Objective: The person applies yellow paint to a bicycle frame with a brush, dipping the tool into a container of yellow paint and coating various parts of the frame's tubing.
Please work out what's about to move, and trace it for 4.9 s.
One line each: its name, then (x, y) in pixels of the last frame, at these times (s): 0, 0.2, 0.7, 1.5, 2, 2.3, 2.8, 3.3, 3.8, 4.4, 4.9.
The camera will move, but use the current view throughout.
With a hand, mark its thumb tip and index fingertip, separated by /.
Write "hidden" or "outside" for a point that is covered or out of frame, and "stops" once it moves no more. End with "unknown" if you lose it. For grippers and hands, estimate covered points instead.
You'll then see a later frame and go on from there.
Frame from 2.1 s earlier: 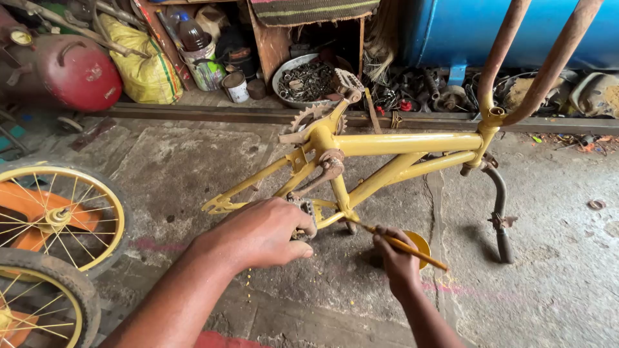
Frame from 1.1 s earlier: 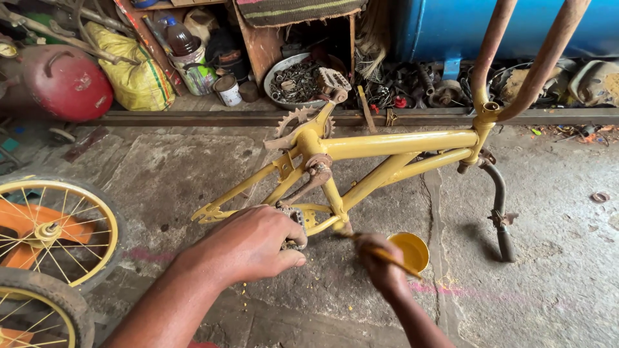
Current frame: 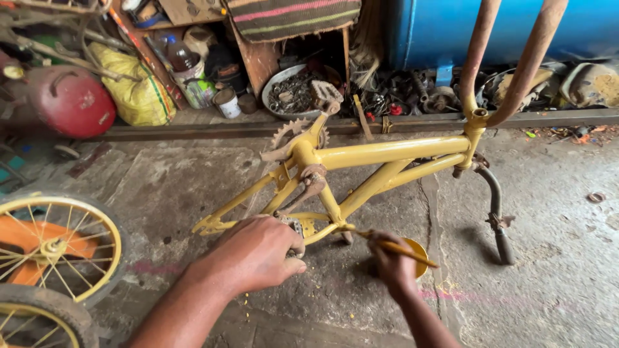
partly yellow bicycle frame: (369, 169) (367, 165) (367, 165) (334, 155) (353, 177) (313, 204) (284, 187) (285, 181) (281, 180) (308, 166) (325, 157)
wooden-handled paintbrush: (392, 246) (450, 213) outside outside outside outside (487, 171) (411, 254) (457, 238) (434, 173) (386, 153)
left hand: (300, 272)/(294, 260) (320, 270)/(312, 252) (510, 136)/(490, 114) outside/(433, 0) (331, 11)/(319, 38) (224, 68)/(227, 94) (178, 93)/(139, 96) (169, 92)/(141, 96) (193, 85)/(167, 91) (263, 41)/(251, 41) (308, 29)/(296, 44)
right hand: (371, 246)/(370, 238) (429, 204)/(433, 198) outside outside outside outside (456, 164)/(456, 170) (404, 255)/(404, 249) (450, 228)/(444, 234) (426, 165)/(423, 156) (376, 143)/(383, 134)

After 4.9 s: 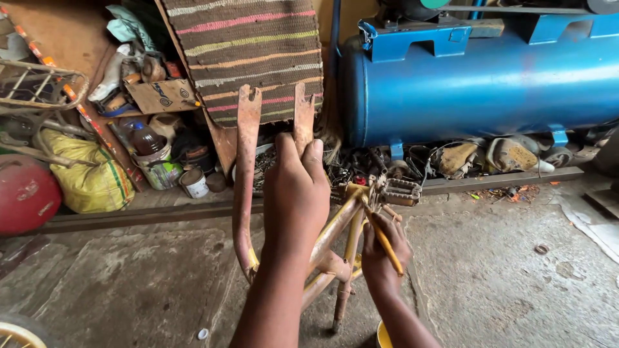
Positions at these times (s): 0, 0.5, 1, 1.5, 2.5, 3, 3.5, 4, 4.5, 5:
partly yellow bicycle frame: (326, 249) (318, 251) (306, 260) (290, 262) (275, 272) (282, 266) (277, 270) (277, 268) (278, 275) (311, 271)
wooden-handled paintbrush: (381, 237) (385, 245) (385, 224) (390, 232) (355, 264) (309, 314) (301, 322) (295, 335) outside outside
left hand: (317, 140)/(303, 151) (308, 144)/(295, 155) (285, 155)/(269, 151) (250, 165)/(217, 143) (243, 163)/(220, 148) (238, 172)/(227, 177) (243, 173)/(231, 176) (236, 176)/(227, 171) (247, 184)/(221, 169) (313, 182)/(272, 150)
right hand: (370, 227)/(374, 217) (375, 235)/(378, 227) (369, 221)/(373, 213) (364, 230)/(362, 218) (337, 261)/(334, 250) (282, 318)/(278, 306) (273, 322)/(271, 304) (269, 329)/(261, 311) outside outside

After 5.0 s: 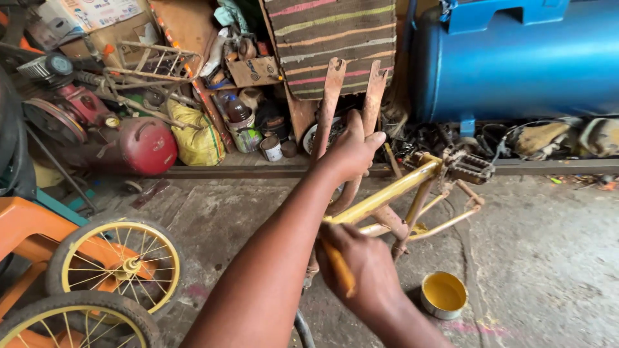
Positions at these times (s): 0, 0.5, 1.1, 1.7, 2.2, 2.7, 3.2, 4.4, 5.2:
partly yellow bicycle frame: (375, 205) (377, 208) (368, 211) (364, 212) (371, 206) (400, 207) (405, 198) (389, 201) (368, 208)
wooden-handled paintbrush: (336, 259) (362, 298) (339, 270) (341, 297) (335, 308) (400, 315) (407, 278) (382, 251) (387, 266)
left hand: (385, 134)/(352, 110) (385, 137)/(354, 114) (375, 138)/(344, 114) (371, 138)/(341, 114) (385, 129)/(355, 104) (433, 130)/(402, 100) (436, 129)/(403, 98) (413, 124)/(387, 91) (382, 130)/(351, 101)
right hand: (323, 252)/(319, 233) (342, 292)/(339, 275) (318, 258)/(313, 240) (317, 292)/(313, 276) (326, 291)/(315, 268) (379, 295)/(363, 264) (366, 284)/(361, 271) (345, 268)/(343, 261) (363, 276)/(356, 263)

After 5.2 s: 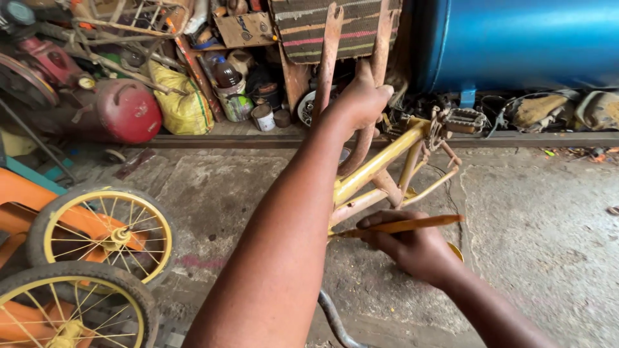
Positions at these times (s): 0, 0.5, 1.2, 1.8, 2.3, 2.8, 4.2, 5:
partly yellow bicycle frame: (372, 172) (369, 171) (367, 171) (349, 181) (358, 172) (354, 166) (348, 163) (336, 171)
wooden-handled paintbrush: (395, 227) (384, 265) (391, 257) (466, 212) (461, 251) (480, 236) (403, 211) (364, 239)
left hand: (392, 89)/(359, 57) (370, 98)/(344, 69) (364, 100)/(335, 69) (316, 115)/(275, 92) (327, 100)/(304, 83) (318, 104)/(302, 104) (293, 112)/(283, 115) (286, 111)/(276, 112)
right hand: (371, 237)/(363, 225) (368, 265)/(365, 257) (365, 243)/(363, 231) (452, 204)/(451, 203) (446, 254)/(450, 249) (481, 231)/(472, 230) (380, 204)/(378, 194) (337, 230)/(336, 219)

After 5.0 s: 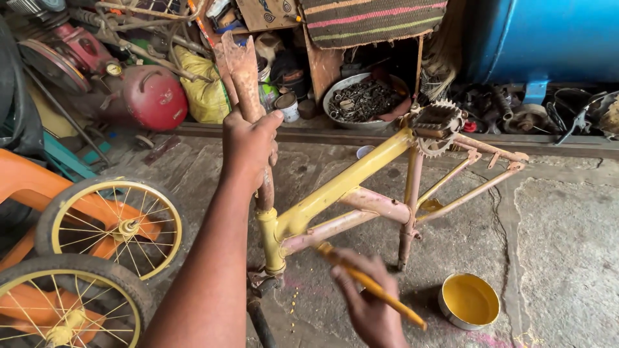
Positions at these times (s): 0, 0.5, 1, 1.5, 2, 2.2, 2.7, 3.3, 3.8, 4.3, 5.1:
wooden-handled paintbrush: (369, 284) (366, 273) (371, 234) (457, 178) (353, 281) (452, 225) (416, 252) (374, 264) (364, 282) (376, 278) (345, 267)
left hand: (279, 113)/(268, 113) (280, 115)/(268, 112) (282, 120)/(271, 114) (274, 138)/(261, 129) (281, 128)/(271, 122) (278, 126)/(269, 122) (278, 124)/(268, 123) (278, 123)/(269, 121) (279, 120)/(270, 114) (280, 119)/(269, 111) (278, 122)/(266, 120)
right hand: (335, 268)/(336, 252) (338, 266)/(341, 247) (346, 220)/(342, 208) (420, 168)/(426, 156) (327, 279)/(327, 264) (412, 216)/(412, 206) (383, 241)/(386, 227) (355, 258)/(360, 240) (349, 275)/(350, 261) (355, 275)/(356, 261) (331, 268)/(332, 256)

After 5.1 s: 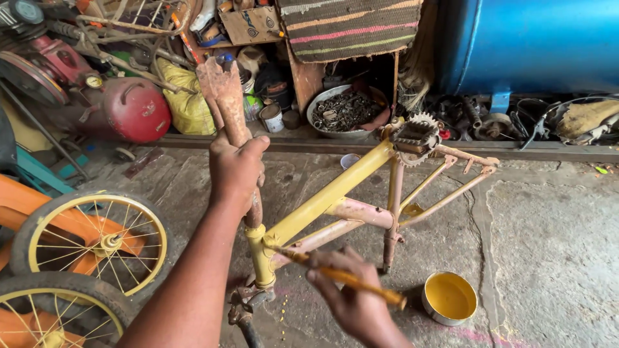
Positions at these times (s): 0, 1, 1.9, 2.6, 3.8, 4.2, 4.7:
wooden-handled paintbrush: (334, 274) (507, 255) (475, 296) (485, 289) (405, 260) (403, 272) (416, 229)
right hand: (320, 276)/(322, 264) (485, 252)/(491, 248) (456, 294)/(454, 288) (475, 282)/(474, 280) (392, 251)/(389, 244) (384, 257)/(383, 249) (402, 218)/(402, 214)

